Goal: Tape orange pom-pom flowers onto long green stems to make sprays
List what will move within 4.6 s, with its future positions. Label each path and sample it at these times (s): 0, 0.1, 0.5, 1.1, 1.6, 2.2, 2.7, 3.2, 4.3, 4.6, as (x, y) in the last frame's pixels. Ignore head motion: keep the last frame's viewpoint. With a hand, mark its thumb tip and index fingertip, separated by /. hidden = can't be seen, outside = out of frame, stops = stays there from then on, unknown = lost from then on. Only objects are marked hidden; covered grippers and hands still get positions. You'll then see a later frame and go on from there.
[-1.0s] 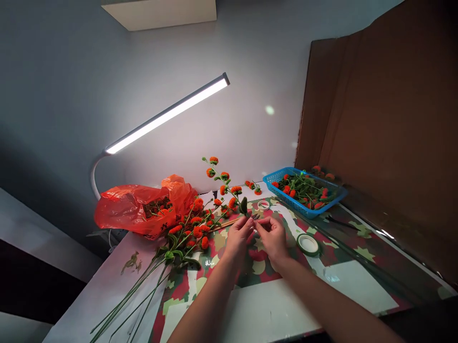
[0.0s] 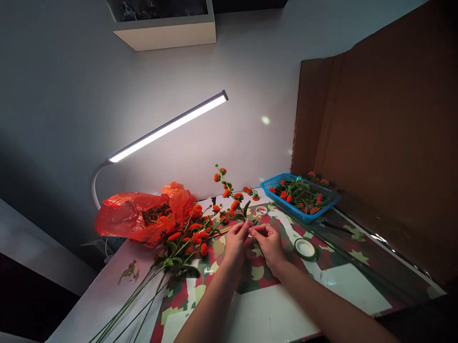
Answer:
right hand: (250, 228)/(253, 231) (251, 227)/(253, 231) (251, 231)/(252, 227) (251, 234)/(248, 234) (250, 230)/(249, 234) (247, 233)/(248, 237) (250, 234)/(248, 240) (248, 232)/(251, 243) (251, 230)/(253, 240) (249, 231)/(249, 238)

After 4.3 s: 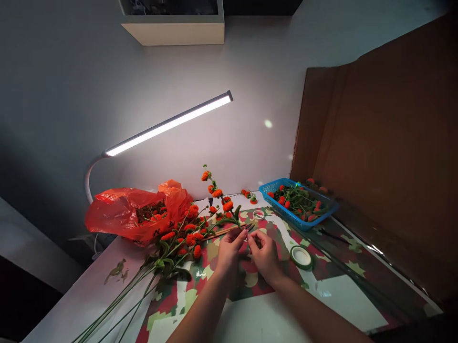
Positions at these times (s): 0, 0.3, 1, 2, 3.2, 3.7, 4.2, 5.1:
orange pom-pom flower spray: (228, 210) (230, 206) (230, 206) (223, 205) (223, 206) (220, 201) (214, 206) (221, 210)
left hand: (248, 232)/(245, 230) (244, 231)/(242, 229) (244, 229)/(243, 228) (246, 228)/(245, 230) (246, 227)/(244, 229) (242, 225)/(243, 218) (236, 222)/(236, 223) (236, 224)/(238, 233)

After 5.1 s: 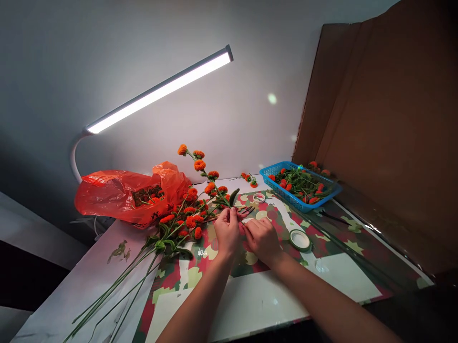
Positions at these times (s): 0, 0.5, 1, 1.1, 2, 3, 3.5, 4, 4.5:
orange pom-pom flower spray: (220, 192) (222, 192) (224, 186) (225, 187) (225, 183) (229, 183) (228, 180) (224, 181) (216, 184)
left hand: (236, 207)/(239, 215) (247, 211)/(246, 215) (242, 207)/(245, 211) (242, 208)/(245, 205) (244, 212)/(244, 203) (244, 213)/(241, 202) (244, 211)/(242, 200) stops

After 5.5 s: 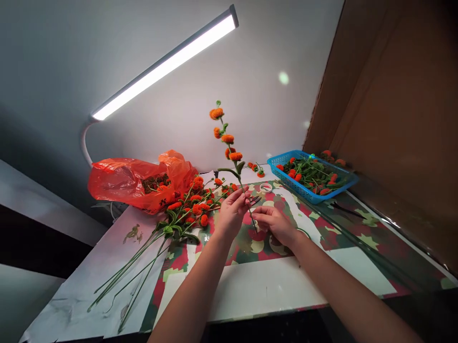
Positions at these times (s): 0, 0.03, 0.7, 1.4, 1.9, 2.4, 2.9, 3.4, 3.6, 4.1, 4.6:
orange pom-pom flower spray: (236, 167) (236, 167) (234, 164) (234, 170) (247, 171) (239, 168) (233, 166) (230, 167) (237, 164) (225, 165) (220, 167)
left hand: (249, 195)/(248, 187) (250, 195)/(248, 188) (249, 197)/(247, 194) (247, 195)/(242, 193) (250, 199)/(251, 193) (248, 198)/(249, 195) (251, 203)/(248, 189) (249, 200)/(246, 187) (250, 203)/(245, 187) (243, 197)/(237, 188) (244, 196)/(234, 188)
right hand: (252, 214)/(253, 217) (252, 215)/(253, 218) (249, 216)/(251, 220) (250, 213)/(253, 220) (247, 221)/(245, 226) (249, 218)/(248, 224) (249, 216)/(247, 223) (251, 218)/(247, 226) (249, 220)/(246, 230) (250, 217)/(252, 231) (253, 218)/(250, 225)

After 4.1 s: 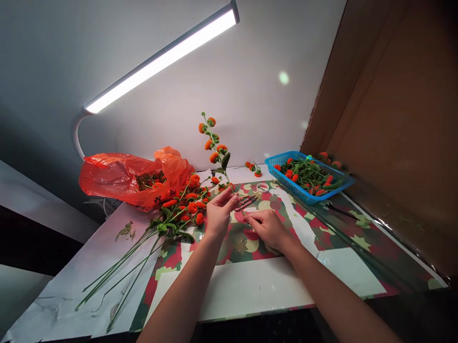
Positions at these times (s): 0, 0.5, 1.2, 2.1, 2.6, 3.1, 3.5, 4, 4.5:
orange pom-pom flower spray: (222, 163) (217, 165) (202, 172) (221, 157) (224, 157) (225, 156) (221, 162) (230, 165) (219, 156)
left hand: (238, 196)/(233, 187) (240, 195)/(230, 187) (237, 193)/(228, 191) (246, 198)/(240, 190) (245, 198)/(241, 189) (243, 196)/(243, 186) (250, 201)/(249, 198) (242, 197)/(245, 187) (246, 199)/(245, 186)
right hand: (246, 216)/(247, 230) (248, 217)/(245, 224) (241, 232)/(237, 229) (251, 211)/(252, 215) (251, 212)/(248, 214) (248, 216)/(246, 223) (246, 215)/(247, 221) (247, 219)/(242, 226) (247, 214)/(250, 222)

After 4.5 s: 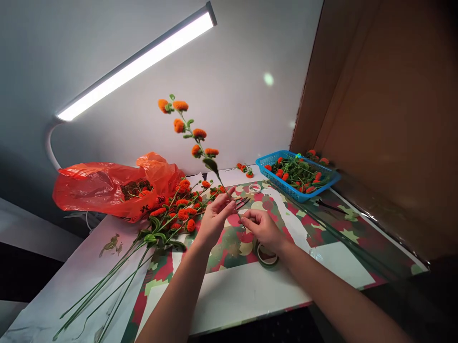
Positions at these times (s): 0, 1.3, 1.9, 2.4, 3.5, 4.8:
orange pom-pom flower spray: (206, 160) (210, 162) (199, 175) (201, 165) (200, 162) (220, 144)
green floral tape roll: (268, 253) (262, 250) (264, 248) (264, 248) (262, 248) (289, 245)
left hand: (236, 202)/(235, 189) (234, 205)/(229, 192) (233, 201)/(229, 199) (231, 203)/(230, 192) (229, 202)/(225, 191) (234, 183)/(228, 175)
right hand: (238, 218)/(242, 225) (237, 220)/(237, 228) (237, 219)/(239, 228) (237, 224)/(237, 228) (237, 222)/(236, 222) (261, 215)/(255, 218)

